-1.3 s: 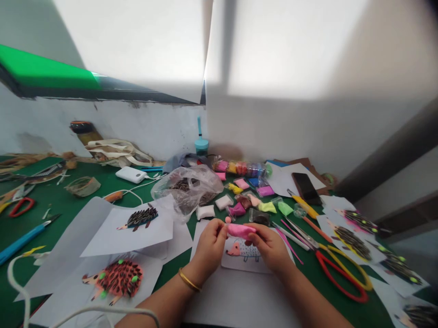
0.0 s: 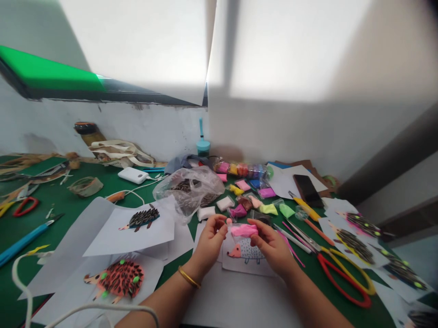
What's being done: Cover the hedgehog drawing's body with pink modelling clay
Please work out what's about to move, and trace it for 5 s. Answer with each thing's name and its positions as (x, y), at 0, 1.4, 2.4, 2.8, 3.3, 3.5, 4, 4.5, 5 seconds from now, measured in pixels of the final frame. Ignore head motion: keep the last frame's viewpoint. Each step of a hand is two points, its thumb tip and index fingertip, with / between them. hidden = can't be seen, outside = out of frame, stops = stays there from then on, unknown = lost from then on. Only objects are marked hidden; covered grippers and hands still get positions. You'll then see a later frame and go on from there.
pink modelling clay in clear wrapper: (244, 231) (240, 244) (238, 246) (242, 254) (267, 230) (273, 221) (253, 227) (247, 229) (244, 233)
left hand: (228, 225)/(227, 220) (239, 235)/(238, 237) (236, 232)/(237, 231) (234, 228)/(239, 232) (240, 244)/(240, 232) (241, 271)/(244, 232) (234, 238)/(237, 230) (237, 238)/(237, 228) (235, 236)/(234, 232)
right hand: (250, 234)/(247, 223) (249, 236)/(246, 235) (245, 242)/(242, 232) (251, 232)/(246, 231) (278, 220)/(271, 223) (286, 213)/(282, 218) (265, 220)/(258, 218) (257, 225)/(250, 223) (252, 230)/(247, 228)

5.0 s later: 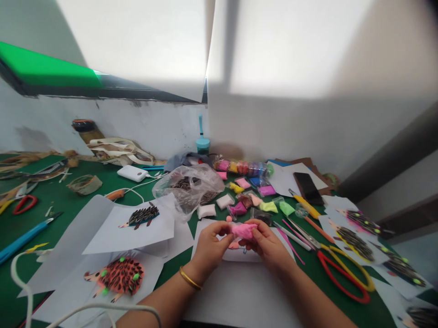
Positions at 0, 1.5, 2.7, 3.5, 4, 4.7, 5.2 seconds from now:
right hand: (252, 227)/(247, 225) (242, 243)/(239, 228) (249, 233)/(246, 227) (243, 242)/(240, 227) (241, 242)/(237, 231) (247, 238)/(241, 230) (249, 235)/(243, 229)

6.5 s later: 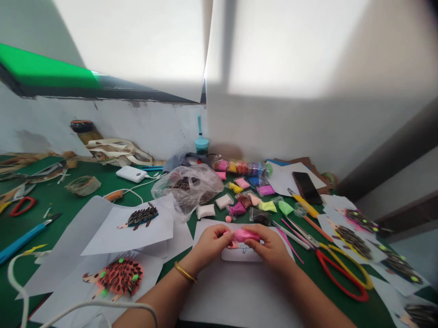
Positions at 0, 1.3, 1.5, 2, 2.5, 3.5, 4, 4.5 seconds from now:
pink modelling clay in clear wrapper: (244, 235) (242, 230) (242, 232) (240, 235) (237, 232) (241, 231) (237, 246) (238, 248)
left hand: (235, 232)/(233, 241) (235, 233)/(235, 224) (235, 233)/(238, 225) (239, 240)/(239, 236) (236, 233)/(234, 233) (238, 231)/(236, 230) (243, 240)/(242, 242) (240, 235)/(236, 239)
right hand: (245, 240)/(241, 229) (249, 233)/(246, 229) (251, 234)/(247, 231) (246, 237)/(245, 237) (248, 235)/(244, 230) (245, 237)/(244, 235) (242, 240)/(245, 244) (243, 244)/(242, 243)

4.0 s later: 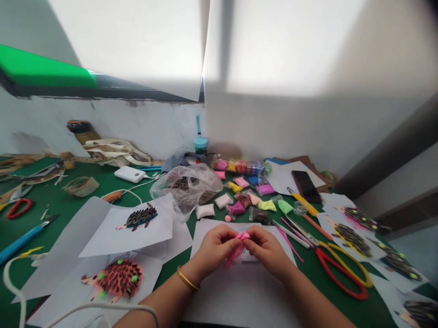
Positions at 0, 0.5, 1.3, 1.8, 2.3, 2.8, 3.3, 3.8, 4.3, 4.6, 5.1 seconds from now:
pink modelling clay in clear wrapper: (237, 246) (237, 248) (237, 244) (237, 245) (238, 249) (239, 258) (236, 253) (235, 250) (235, 252) (232, 251) (231, 252)
left hand: (243, 239)/(242, 242) (239, 235)/(236, 239) (232, 227)/(235, 236) (237, 234)/(237, 228) (240, 239)/(241, 230) (246, 248)/(239, 240) (242, 239)/(237, 238) (238, 231)/(238, 236) (238, 231)/(238, 240) (234, 229)/(234, 238) (234, 229)/(235, 238)
right hand: (242, 239)/(244, 243) (243, 244)/(242, 243) (240, 244)/(248, 250) (241, 244)/(248, 252) (246, 241)/(247, 246) (246, 238)/(249, 246) (251, 237)/(256, 243) (245, 238)/(251, 248) (242, 239)/(247, 251) (238, 245)/(244, 253) (242, 244)/(247, 255)

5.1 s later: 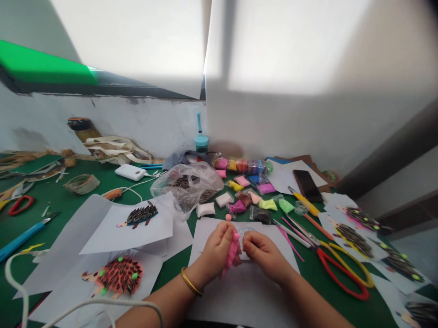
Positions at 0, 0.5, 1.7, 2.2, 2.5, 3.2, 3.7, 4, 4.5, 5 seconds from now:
pink modelling clay in clear wrapper: (232, 251) (238, 253) (241, 246) (236, 241) (243, 233) (248, 248) (235, 227) (236, 230) (238, 226) (238, 230)
left hand: (235, 227)/(236, 237) (240, 233)/(240, 243) (244, 235)/(249, 245) (236, 228)/(243, 231) (241, 237)/(246, 226) (246, 241)/(250, 229) (239, 233)/(234, 226) (226, 220)/(230, 221) (231, 224)/(229, 218) (237, 231)/(231, 220)
right hand: (242, 243)/(247, 254) (240, 242)/(246, 255) (244, 238)/(247, 248) (250, 234)/(255, 245) (255, 226)/(253, 232) (254, 227)/(247, 222) (244, 244)/(239, 236) (246, 235)/(244, 233) (248, 236)/(245, 222) (248, 239)/(242, 232)

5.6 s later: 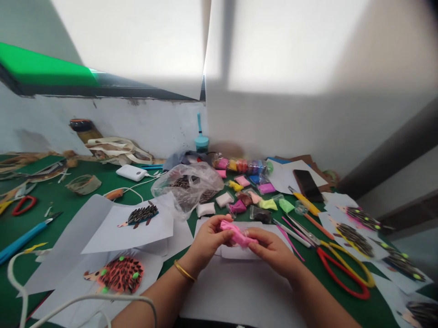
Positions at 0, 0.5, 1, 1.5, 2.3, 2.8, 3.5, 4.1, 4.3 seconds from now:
pink modelling clay in clear wrapper: (237, 235) (237, 233) (238, 236) (240, 235) (239, 235) (238, 234) (241, 228) (245, 228) (245, 229)
left hand: (236, 233)/(232, 222) (240, 238)/(236, 226) (241, 246)/(238, 228) (240, 242)/(237, 225) (240, 246)/(238, 225) (242, 242)/(237, 226) (237, 232)/(230, 221) (228, 222)/(231, 218) (228, 221)/(229, 224)
right hand: (248, 243)/(240, 239) (249, 239)/(238, 226) (250, 243)/(239, 245) (248, 245)/(239, 234) (245, 239)/(242, 239) (243, 240)/(241, 233) (246, 236)/(243, 229) (252, 233)/(250, 232) (251, 234)/(250, 232)

